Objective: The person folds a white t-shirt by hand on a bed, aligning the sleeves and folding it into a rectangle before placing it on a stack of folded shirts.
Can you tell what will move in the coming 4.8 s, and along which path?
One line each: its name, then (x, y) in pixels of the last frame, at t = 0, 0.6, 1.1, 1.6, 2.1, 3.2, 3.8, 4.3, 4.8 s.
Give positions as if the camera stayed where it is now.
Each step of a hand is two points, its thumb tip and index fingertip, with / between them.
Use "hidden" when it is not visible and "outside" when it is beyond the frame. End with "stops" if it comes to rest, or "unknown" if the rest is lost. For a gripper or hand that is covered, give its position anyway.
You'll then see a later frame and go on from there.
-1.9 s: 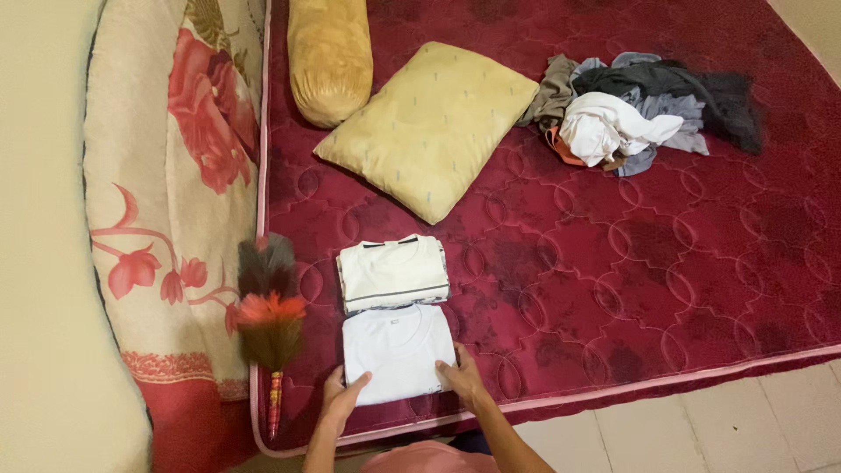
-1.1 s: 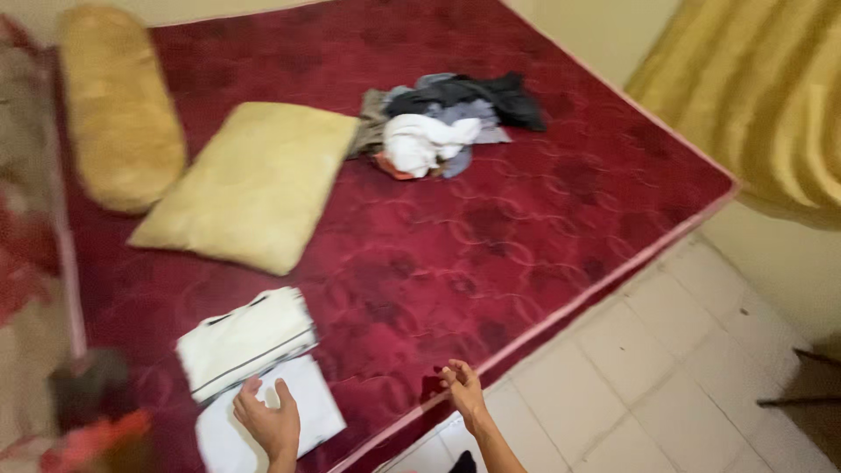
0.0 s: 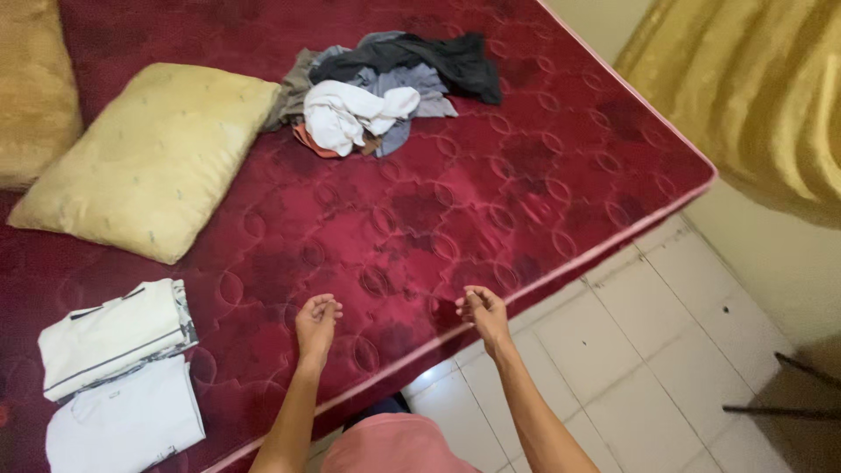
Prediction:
white t-shirt with graphic print: (351, 114) (351, 114) (351, 114) (351, 114) (366, 108) (453, 111) (452, 138) (442, 207) (443, 200)
left hand: (333, 303)/(332, 296) (364, 227)/(366, 224) (387, 179)/(381, 173) (387, 145)/(381, 135) (383, 140)/(381, 139) (453, 148)/(446, 141) (464, 139)/(467, 120) (424, 193)/(431, 196) (439, 170)/(431, 165)
right hand: (470, 292)/(464, 289) (472, 216)/(466, 217) (460, 160)/(453, 161) (419, 141)/(413, 143) (404, 133)/(398, 139) (492, 99)/(483, 85) (483, 144)/(488, 124) (454, 190)/(438, 176) (472, 226)/(448, 212)

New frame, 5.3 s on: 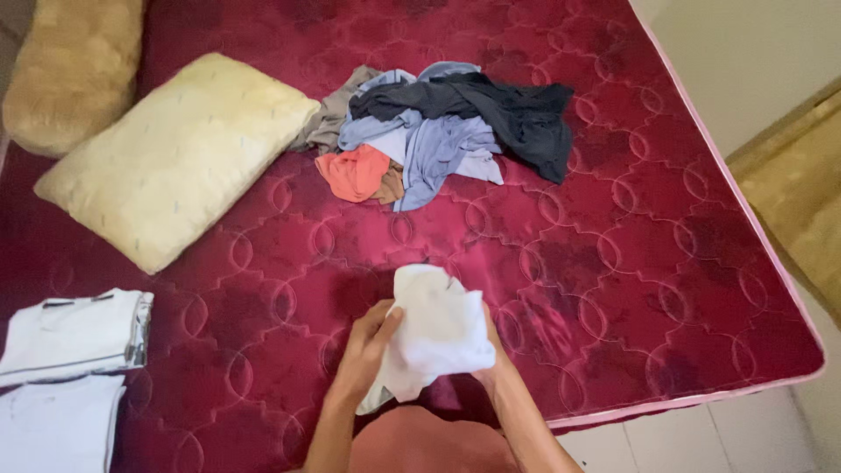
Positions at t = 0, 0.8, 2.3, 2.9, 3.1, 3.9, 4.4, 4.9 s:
white t-shirt with graphic print: (431, 331) (421, 344) (409, 349) (413, 349) (411, 343) (405, 343) (411, 343) (415, 343)
left hand: (398, 316)/(408, 316) (390, 320)/(399, 310) (404, 325)/(405, 314) (396, 348)/(406, 325) (422, 365)/(414, 338) (406, 352)/(408, 331) (418, 344)/(414, 321) (400, 339)/(406, 316)
right hand: (434, 308)/(426, 296) (431, 324)/(436, 304) (432, 323)/(431, 310) (436, 338)/(435, 326) (448, 338)/(437, 322) (440, 338)/(425, 322) (445, 339)/(432, 322) (419, 348)/(420, 316)

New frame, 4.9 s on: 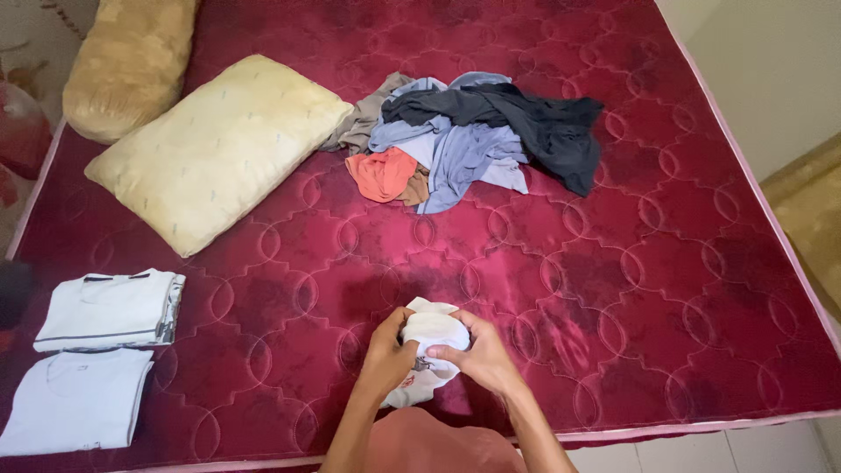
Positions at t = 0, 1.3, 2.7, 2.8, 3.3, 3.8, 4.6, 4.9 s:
white t-shirt with graphic print: (428, 347) (428, 351) (413, 350) (414, 350) (413, 352) (425, 348) (446, 328) (445, 330)
left hand: (413, 342)/(421, 320) (425, 333)/(434, 345) (370, 310)/(393, 316) (374, 310)/(395, 315) (356, 302)/(368, 314) (407, 356)/(401, 325) (367, 323)/(373, 311) (419, 341)/(426, 328)
right hand: (433, 352)/(434, 321) (446, 326)/(441, 317) (483, 326)/(461, 338) (485, 327)/(455, 333) (498, 311)/(456, 324) (446, 324)/(441, 330) (539, 312)/(548, 308) (433, 382)/(442, 321)

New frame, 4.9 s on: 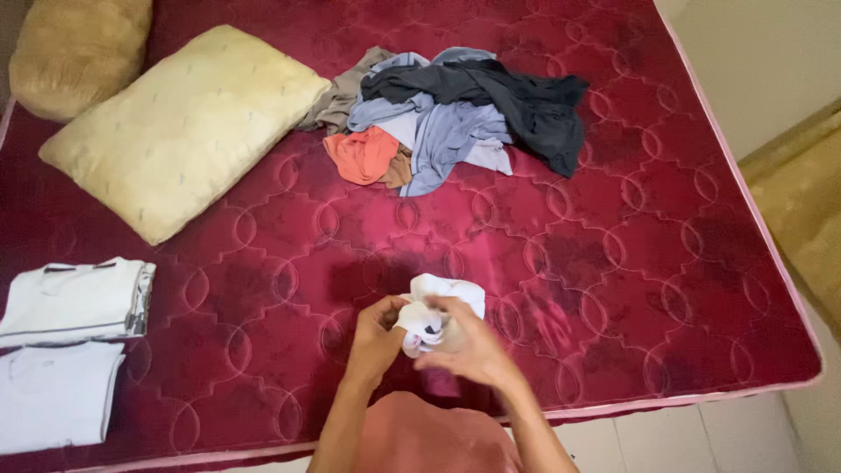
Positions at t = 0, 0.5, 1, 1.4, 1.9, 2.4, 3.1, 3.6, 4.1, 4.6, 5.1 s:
white t-shirt with graphic print: (435, 313) (427, 326) (426, 322) (429, 324) (432, 324) (430, 324) (422, 335) (421, 334) (443, 327) (429, 336) (418, 325)
left hand: (409, 324)/(415, 311) (395, 339)/(392, 322) (410, 327)/(412, 314) (398, 317)/(399, 307) (421, 347)/(415, 322) (407, 321)/(417, 316) (398, 312)/(414, 316) (400, 306)/(415, 311) (437, 358)/(430, 334) (417, 319)/(426, 318) (425, 336)/(411, 307)
right hand: (423, 364)/(432, 304) (434, 325)/(426, 317) (444, 323)/(437, 308) (431, 328)/(425, 318) (443, 321)/(435, 312) (431, 332)/(427, 319) (439, 327)/(435, 305) (437, 308)/(437, 311) (488, 276)/(478, 275) (444, 309)/(445, 303) (426, 322)/(426, 318)

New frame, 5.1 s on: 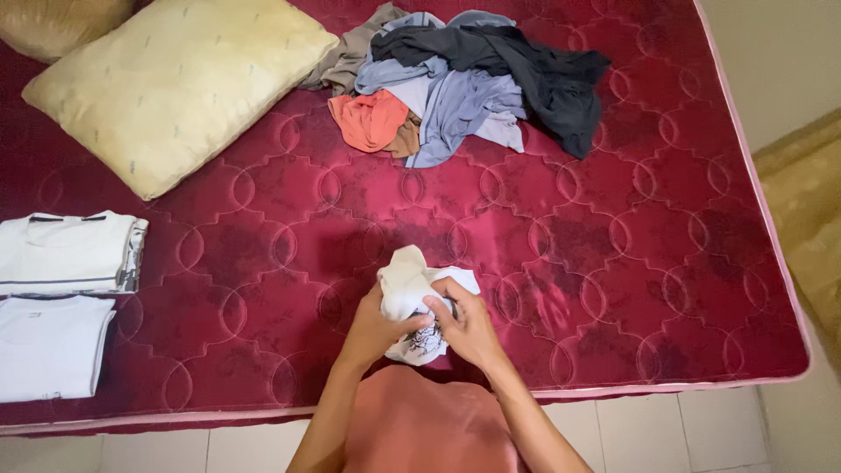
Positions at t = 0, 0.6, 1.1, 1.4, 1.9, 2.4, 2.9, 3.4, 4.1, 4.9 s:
white t-shirt with graphic print: (419, 305) (427, 305) (416, 312) (405, 313) (406, 306) (432, 326) (411, 308) (408, 313) (434, 319) (426, 320)
left hand: (425, 317)/(412, 286) (399, 296)/(402, 275) (387, 285)/(395, 275) (372, 283)/(376, 280) (338, 279)/(326, 273) (416, 305)/(411, 291) (392, 284)/(400, 302) (364, 280)/(369, 294) (410, 302)/(414, 297) (412, 295)/(390, 266)
right hand: (428, 302)/(428, 298) (486, 270)/(482, 274) (447, 302)/(439, 286) (436, 307)/(435, 298) (474, 283)/(471, 283) (474, 278)/(471, 275) (444, 307)/(446, 303) (459, 288)/(467, 295) (467, 275)/(471, 276) (445, 303)/(440, 297)

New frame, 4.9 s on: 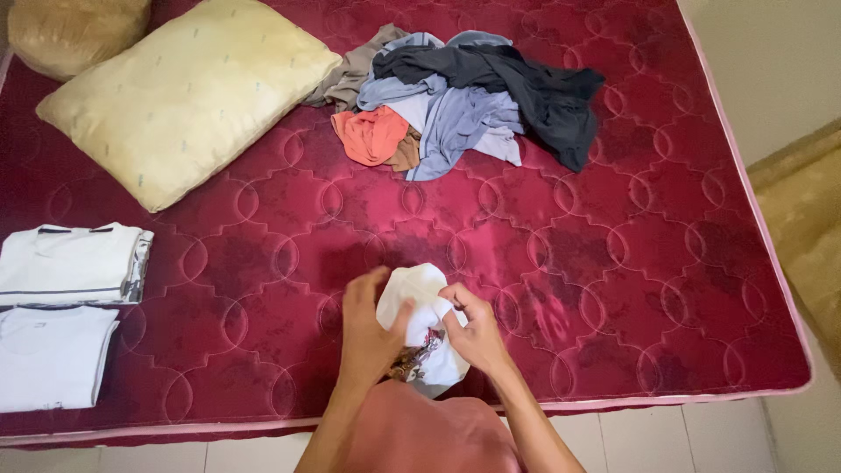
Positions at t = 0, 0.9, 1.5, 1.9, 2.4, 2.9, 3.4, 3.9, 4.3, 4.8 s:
white t-shirt with graphic print: (423, 326) (429, 332) (423, 331) (421, 325) (400, 318) (403, 321) (400, 322) (413, 325) stops
left hand: (409, 301)/(388, 273) (428, 321)/(417, 298) (424, 317)/(421, 296) (362, 298)/(364, 291) (253, 287)/(253, 276) (254, 296)/(252, 282) (269, 301)/(268, 281) (382, 307)/(376, 296) (405, 319)/(402, 312) (414, 341)/(401, 334)
right hand: (442, 309)/(437, 304) (453, 298)/(449, 288) (433, 316)/(429, 298) (488, 277)/(488, 273) (529, 273)/(530, 268) (502, 282)/(501, 273) (519, 283)/(511, 275) (428, 316)/(428, 307) (412, 314)/(417, 311) (423, 329)/(423, 314)

